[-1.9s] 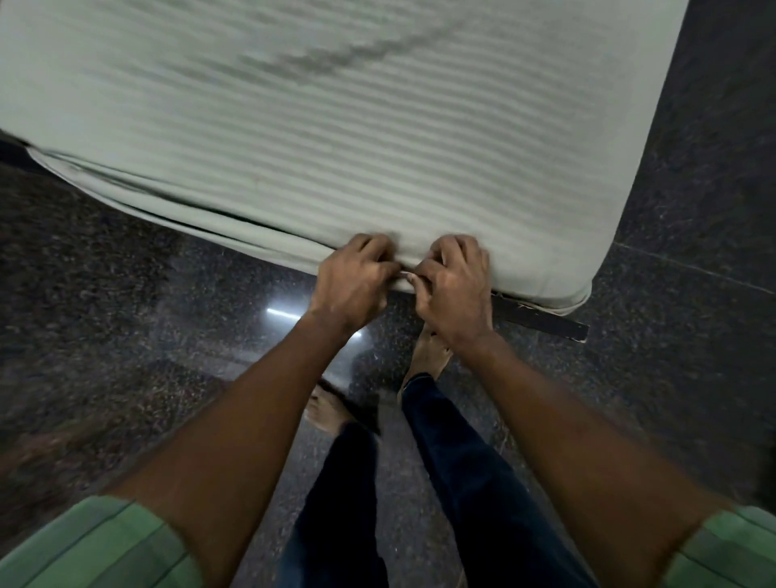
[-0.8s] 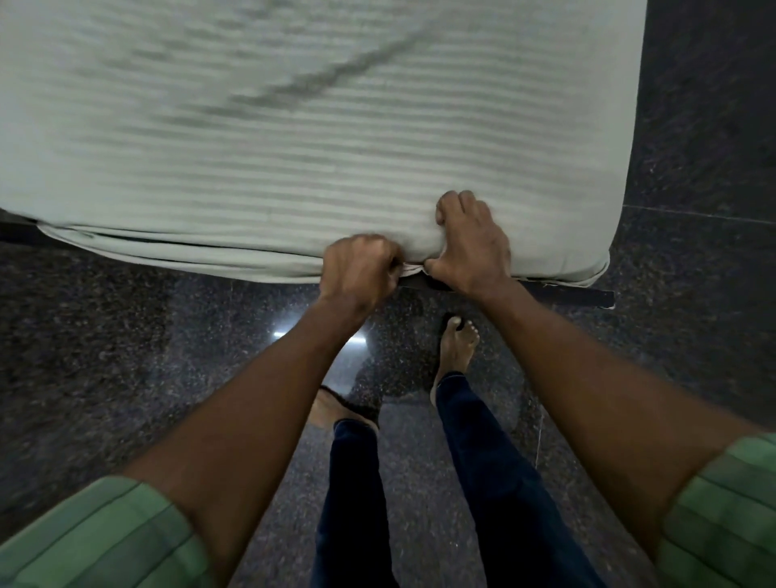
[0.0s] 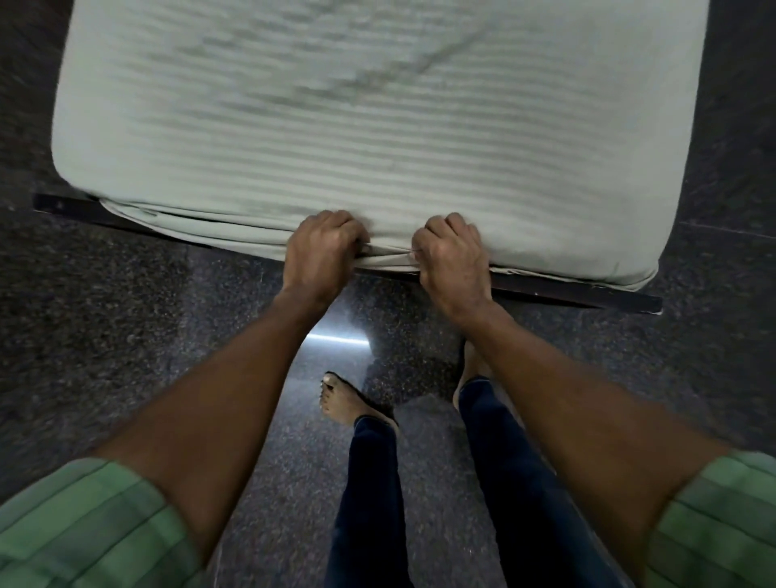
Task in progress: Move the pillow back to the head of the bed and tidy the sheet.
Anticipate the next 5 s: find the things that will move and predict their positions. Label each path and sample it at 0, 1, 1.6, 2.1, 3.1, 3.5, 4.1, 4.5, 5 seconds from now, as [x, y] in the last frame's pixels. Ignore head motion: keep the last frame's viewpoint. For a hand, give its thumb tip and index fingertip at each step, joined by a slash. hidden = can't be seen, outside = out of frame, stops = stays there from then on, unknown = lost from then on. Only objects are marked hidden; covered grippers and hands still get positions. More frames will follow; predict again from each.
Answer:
pale striped bed sheet: [382, 127] [376, 116] [357, 104] [346, 112] [317, 73] [310, 74] [293, 82] [252, 50] [226, 6]
left hand: [354, 245]/[360, 244] [350, 214]/[356, 179] [280, 261]/[281, 219] [260, 247]/[268, 241] [186, 220]/[179, 199] [179, 244]/[183, 240] [181, 200]/[189, 176] [119, 198]/[111, 177] [100, 166]/[106, 170]
right hand: [426, 255]/[424, 253] [425, 241]/[427, 187] [313, 273]/[322, 241] [312, 249]/[318, 246] [244, 233]/[239, 219] [238, 238]/[239, 235] [230, 211]/[244, 175] [166, 205]/[160, 193] [115, 198]/[138, 207]

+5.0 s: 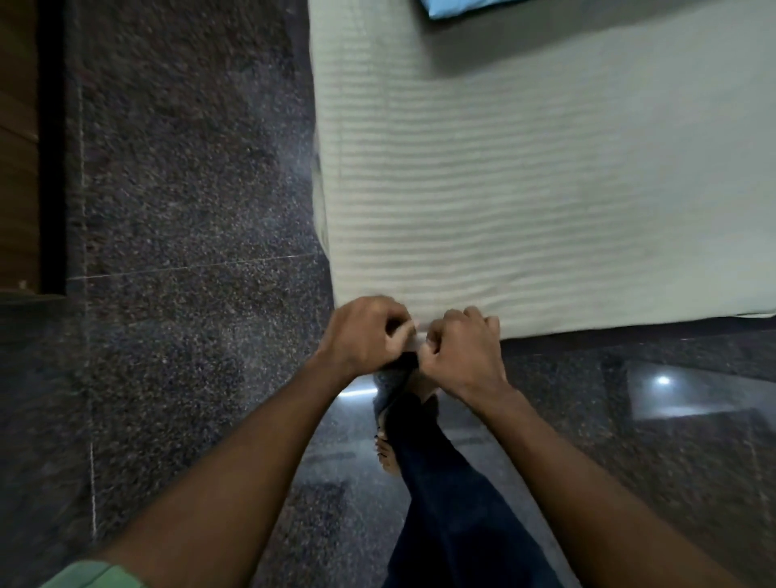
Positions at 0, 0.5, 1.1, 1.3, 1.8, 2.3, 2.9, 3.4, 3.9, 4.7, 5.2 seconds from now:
pale striped bed sheet: [540, 164] [511, 149] [452, 147] [430, 132] [448, 152] [430, 169] [409, 169] [406, 173] [407, 166] [388, 86] [390, 97]
left hand: [413, 323]/[403, 323] [332, 202]/[323, 209] [317, 170]/[305, 174] [309, 170]/[331, 150] [314, 163]/[316, 166] [312, 139]/[319, 142] [317, 144]/[323, 150] [337, 123]/[351, 156] [321, 145]/[321, 167] [317, 37]/[313, 40] [316, 51]/[314, 56]
right hand: [427, 347]/[434, 348] [338, 255]/[371, 254] [320, 227]/[334, 238] [326, 194]/[345, 192] [326, 215]/[331, 206] [321, 226]/[319, 241] [337, 221]/[334, 211] [345, 243]/[352, 211] [335, 221]/[340, 204] [318, 141]/[320, 136] [309, 110]/[308, 121]

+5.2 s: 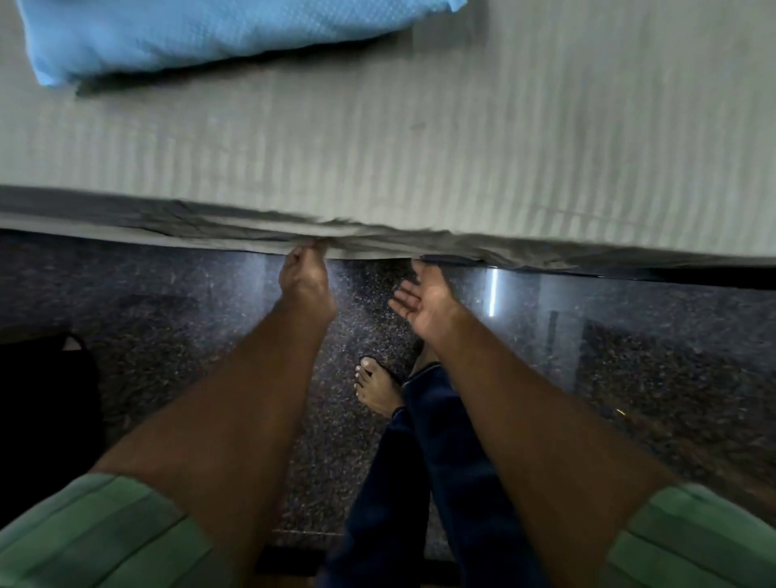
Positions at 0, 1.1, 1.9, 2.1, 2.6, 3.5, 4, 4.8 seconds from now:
pale striped bed sheet: [424, 145] [328, 145] [335, 144] [306, 139] [188, 132] [160, 148] [168, 148] [125, 139]
left hand: [332, 238]/[330, 244] [308, 237]/[306, 241] [273, 230]/[303, 227] [253, 235]/[269, 231] [129, 211]/[129, 213] [166, 215]/[178, 232] [183, 225]/[182, 225] [90, 218]/[175, 212]
right hand: [408, 263]/[403, 270] [347, 247]/[339, 248] [404, 231]/[371, 216] [340, 252]/[330, 248] [250, 226]/[239, 230] [256, 230]/[241, 236] [258, 229]/[255, 216] [274, 234]/[248, 208]

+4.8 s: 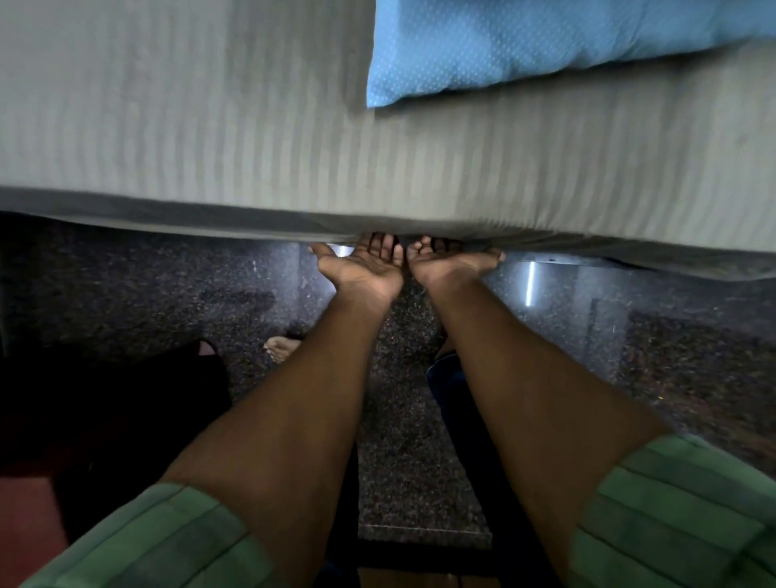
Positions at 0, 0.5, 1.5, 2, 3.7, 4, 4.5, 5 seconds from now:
pale striped bed sheet: [352, 152] [341, 138] [228, 112] [236, 112] [233, 114] [157, 82] [96, 69] [100, 82]
left hand: [317, 235]/[381, 225] [359, 242]/[379, 242] [245, 226]/[239, 234] [272, 233]/[275, 232] [234, 227]/[269, 225] [194, 223]/[212, 223] [72, 211]/[83, 212] [59, 211]/[68, 202]
right hand: [500, 249]/[453, 219] [444, 247]/[430, 246] [359, 232]/[351, 237] [340, 238]/[345, 238] [394, 219]/[363, 193] [239, 245]/[224, 248] [199, 220]/[196, 219] [204, 211]/[201, 214]

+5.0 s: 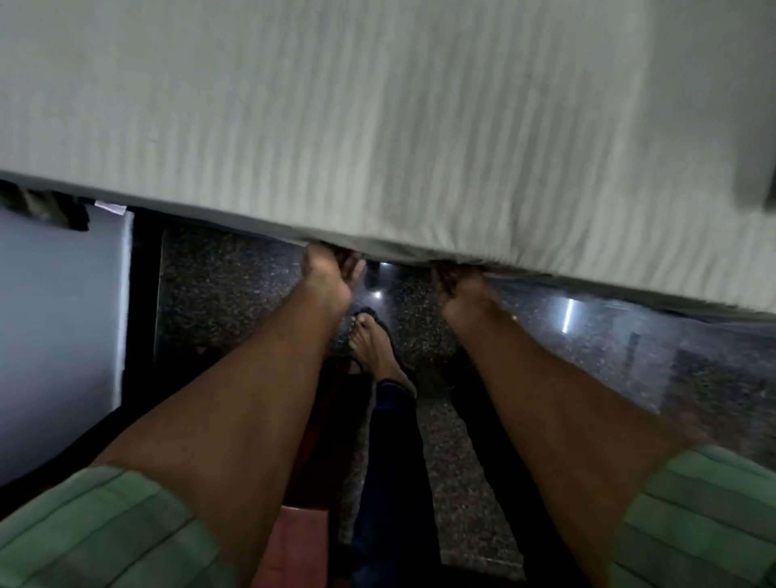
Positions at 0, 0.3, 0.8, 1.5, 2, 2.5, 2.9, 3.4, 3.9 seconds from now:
pale striped bed sheet: [400, 127] [385, 137] [381, 129] outside outside outside outside outside outside
left hand: [335, 244]/[352, 239] [307, 230]/[342, 214] [312, 239]/[340, 228] [165, 171]/[189, 189] [107, 134]/[105, 116] outside outside outside outside
right hand: [442, 251]/[436, 253] [462, 257]/[435, 234] [461, 260]/[430, 235] [230, 172]/[225, 198] [133, 177]/[138, 138] [72, 85]/[48, 36] outside outside outside

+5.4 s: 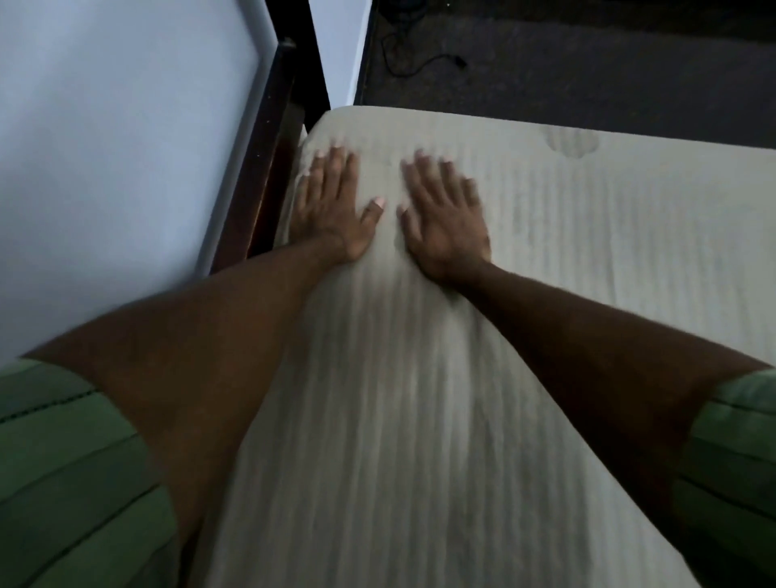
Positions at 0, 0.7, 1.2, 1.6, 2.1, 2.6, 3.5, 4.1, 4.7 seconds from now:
pale striped bed sheet: [473, 339] [527, 323] [526, 331] [612, 351] [629, 452] [659, 534] outside outside outside
left hand: [371, 201]/[345, 156] [486, 183]/[458, 148] [468, 174]/[455, 149] [506, 295]/[488, 261] [576, 431]/[543, 397] [588, 563]/[557, 512] outside outside outside
right hand: [407, 205]/[420, 160] [503, 182]/[532, 144] [618, 195]/[647, 162] [499, 332]/[507, 284] [437, 550]/[437, 477] outside/[643, 551] outside outside outside

